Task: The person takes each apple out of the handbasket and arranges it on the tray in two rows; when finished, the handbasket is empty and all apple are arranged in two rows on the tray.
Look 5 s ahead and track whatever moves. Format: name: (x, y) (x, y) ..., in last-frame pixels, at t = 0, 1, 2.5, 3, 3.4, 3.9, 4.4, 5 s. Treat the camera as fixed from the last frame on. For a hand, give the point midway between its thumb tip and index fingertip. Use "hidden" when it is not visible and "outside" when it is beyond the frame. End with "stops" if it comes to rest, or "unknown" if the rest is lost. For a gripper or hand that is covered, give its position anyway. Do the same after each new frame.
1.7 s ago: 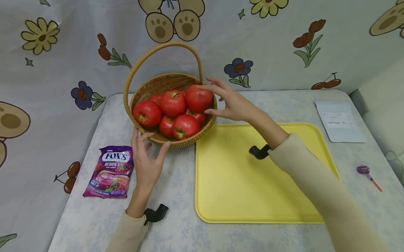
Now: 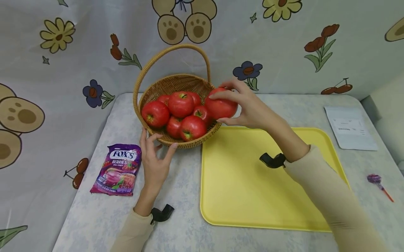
red apple: (221, 104) (231, 143) stops
red apple: (181, 104) (181, 104) (181, 104) (181, 104) (180, 104) (180, 105) (181, 105) (210, 104)
right hand: (218, 111) (229, 150) (223, 127) (189, 104) (182, 100) (177, 105) (178, 104) (208, 105)

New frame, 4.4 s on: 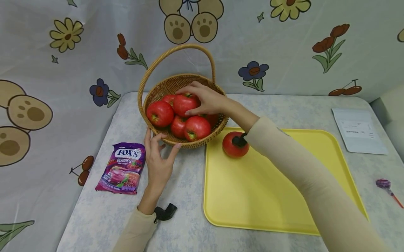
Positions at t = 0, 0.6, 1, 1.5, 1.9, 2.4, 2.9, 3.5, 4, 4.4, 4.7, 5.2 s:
red apple: (186, 104) (215, 104) (240, 109) (265, 128) (268, 140) (265, 143) stops
right hand: (183, 104) (213, 105) (241, 112) (267, 132) (269, 143) (267, 146) (266, 149) (267, 151) (259, 137) (216, 127) (196, 128) (194, 133)

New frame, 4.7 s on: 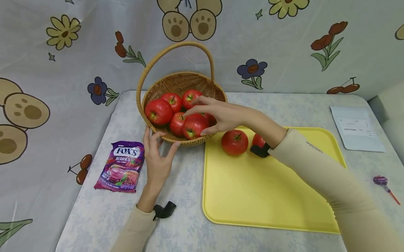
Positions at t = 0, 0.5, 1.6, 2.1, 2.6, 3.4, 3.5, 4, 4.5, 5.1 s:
red apple: (196, 127) (196, 128) (200, 115) (233, 106) (275, 118) (297, 143) (297, 145) (298, 145) (297, 147) (291, 147)
right hand: (195, 126) (193, 131) (201, 118) (240, 107) (284, 122) (306, 145) (306, 146) (310, 146) (309, 146) (291, 125)

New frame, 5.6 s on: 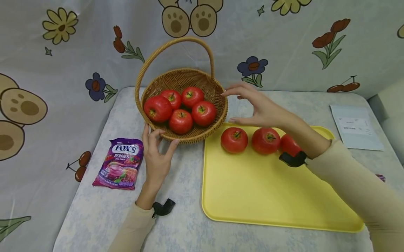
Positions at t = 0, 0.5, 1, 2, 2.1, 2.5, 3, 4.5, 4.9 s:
red apple: (204, 113) (203, 112) (202, 114) (202, 114) (202, 112) (203, 101) (225, 100) (338, 131) (337, 145)
right hand: (230, 109) (197, 113) (200, 118) (202, 117) (200, 115) (201, 104) (224, 103) (341, 133) (338, 147)

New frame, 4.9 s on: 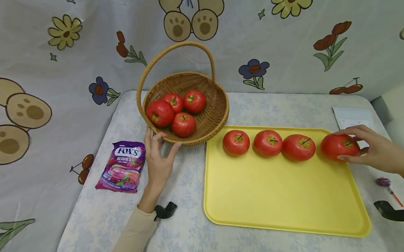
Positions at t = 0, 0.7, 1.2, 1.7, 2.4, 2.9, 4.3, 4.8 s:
red apple: (340, 147) (332, 149) stops
red apple: (160, 113) (160, 113) (160, 113) (160, 113) (160, 113) (160, 113) (159, 115) (168, 108)
right hand: (342, 149) (334, 152) (331, 154) (332, 152) (268, 125) (215, 118) (158, 118) (166, 109)

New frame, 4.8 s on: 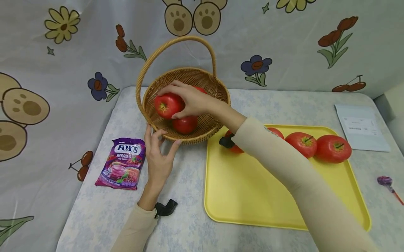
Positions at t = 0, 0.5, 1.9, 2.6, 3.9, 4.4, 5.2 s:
red apple: (169, 105) (188, 103) (236, 158) (243, 179) stops
right hand: (167, 106) (188, 104) (243, 161) (248, 181) (251, 166) (231, 131) (187, 119)

